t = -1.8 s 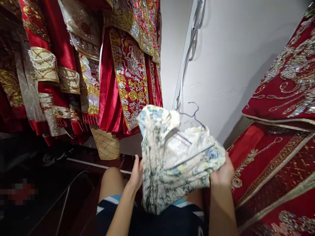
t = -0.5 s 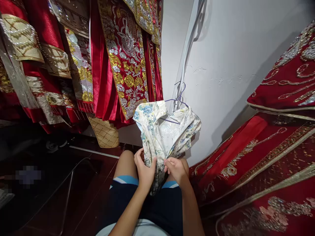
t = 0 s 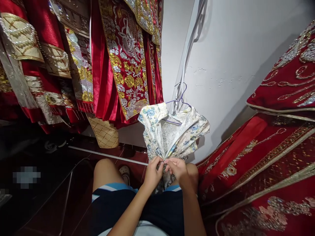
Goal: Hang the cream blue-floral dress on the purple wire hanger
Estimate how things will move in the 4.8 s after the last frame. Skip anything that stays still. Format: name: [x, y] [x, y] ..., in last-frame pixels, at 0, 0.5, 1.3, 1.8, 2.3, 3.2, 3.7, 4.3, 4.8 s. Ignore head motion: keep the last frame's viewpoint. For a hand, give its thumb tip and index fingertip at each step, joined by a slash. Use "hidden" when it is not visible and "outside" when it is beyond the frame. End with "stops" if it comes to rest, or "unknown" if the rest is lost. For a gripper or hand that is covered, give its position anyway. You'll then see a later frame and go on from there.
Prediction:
cream blue-floral dress: [168, 139] [169, 137] [168, 142] [167, 142] [170, 165] [160, 153] [158, 147] [166, 151] [177, 143]
purple wire hanger: [176, 113] [176, 113] [176, 113] [176, 113] [176, 113] [176, 113] [176, 113] [185, 113] [185, 107]
left hand: [163, 162]/[163, 166] [164, 171]/[165, 175] [177, 107]/[177, 110] [135, 129]/[133, 132] [175, 149]/[176, 151] [135, 138]/[136, 138] [142, 114]/[142, 119] [158, 107]/[159, 108] [151, 102]/[151, 104]
right hand: [164, 160]/[164, 165] [181, 113]/[180, 115] [178, 122]/[180, 126] [177, 150]/[177, 156] [178, 149]/[167, 151] [177, 120]/[175, 116] [186, 127]/[185, 129] [191, 133]/[197, 116] unknown

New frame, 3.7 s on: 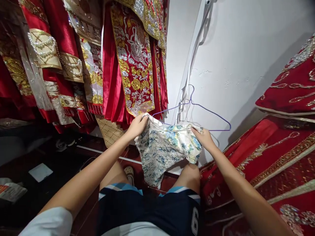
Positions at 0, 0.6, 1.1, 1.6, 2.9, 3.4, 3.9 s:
cream blue-floral dress: [163, 148] [171, 152] [181, 144] [177, 145] [171, 138] [167, 142] [168, 140]
purple wire hanger: [191, 115] [188, 115] [189, 109] [188, 110] hidden [184, 113] [184, 113]
left hand: [148, 116]/[148, 120] [163, 108]/[164, 110] [156, 104]/[156, 105] [151, 110]/[151, 108] unknown
right hand: [191, 129]/[190, 131] [196, 134]/[202, 118] unknown

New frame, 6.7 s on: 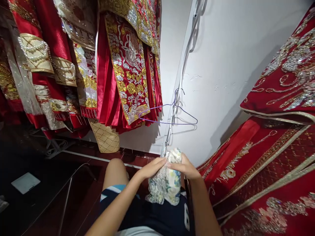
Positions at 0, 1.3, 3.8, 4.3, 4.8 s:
cream blue-floral dress: [168, 177] [166, 148] [129, 181] [151, 169] [164, 143]
purple wire hanger: [170, 114] [170, 114] [141, 159] [161, 150] [173, 112]
left hand: [168, 159]/[171, 168] [148, 118]/[152, 113] unknown
right hand: [168, 166]/[168, 160] [184, 130]/[186, 135] [184, 151]/[177, 149] [204, 161]/[200, 162] [204, 122]/[203, 124]

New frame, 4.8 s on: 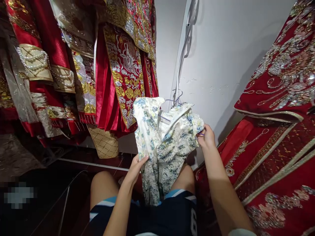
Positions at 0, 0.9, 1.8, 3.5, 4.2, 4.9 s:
cream blue-floral dress: [163, 146] [166, 144] [165, 143] [169, 145] [166, 172] [161, 158]
purple wire hanger: [171, 115] [176, 120] stops
left hand: [148, 156]/[149, 150] [168, 174]/[165, 164] [170, 166]/[169, 163] [144, 140]/[145, 139] [167, 150]/[170, 149] [144, 146]/[141, 151]

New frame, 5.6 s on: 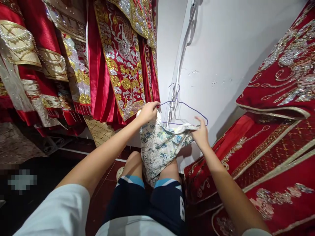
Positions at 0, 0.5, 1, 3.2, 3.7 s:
cream blue-floral dress: [161, 144] [172, 140] [167, 141] [158, 138] [160, 138]
purple wire hanger: [179, 114] [176, 110] [175, 111] [170, 114] [170, 114]
left hand: [155, 109]/[161, 105] [151, 102]/[148, 104] [143, 109]/[144, 109] [156, 157]/[155, 148] [149, 155]/[150, 150]
right hand: [190, 128]/[193, 119] [207, 111]/[202, 114] [212, 121]/[201, 123] [162, 151]/[164, 159] [164, 155]/[163, 158]

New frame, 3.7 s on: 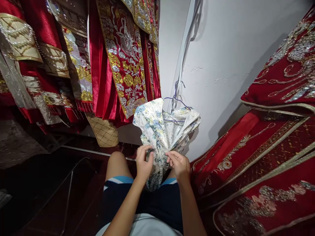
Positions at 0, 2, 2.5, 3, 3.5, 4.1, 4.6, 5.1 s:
cream blue-floral dress: [162, 136] [169, 135] [168, 149] [163, 162] [155, 149] [164, 140] [173, 136] [171, 138]
purple wire hanger: [173, 111] [173, 111] [173, 111] [173, 111] [173, 111] [182, 110] [177, 106] [178, 110]
left hand: [152, 153]/[152, 147] [140, 129]/[141, 129] [164, 138]/[164, 141] [162, 151]/[163, 154] [138, 136]/[131, 140] [159, 107]/[162, 103] [150, 100]/[148, 98] [149, 108]/[151, 109]
right hand: [167, 152]/[165, 156] [175, 145]/[176, 150] [183, 145]/[177, 148] [171, 145]/[170, 141] [176, 120]/[176, 122] [186, 126]/[185, 121] [206, 114]/[203, 115] [210, 116]/[204, 115]

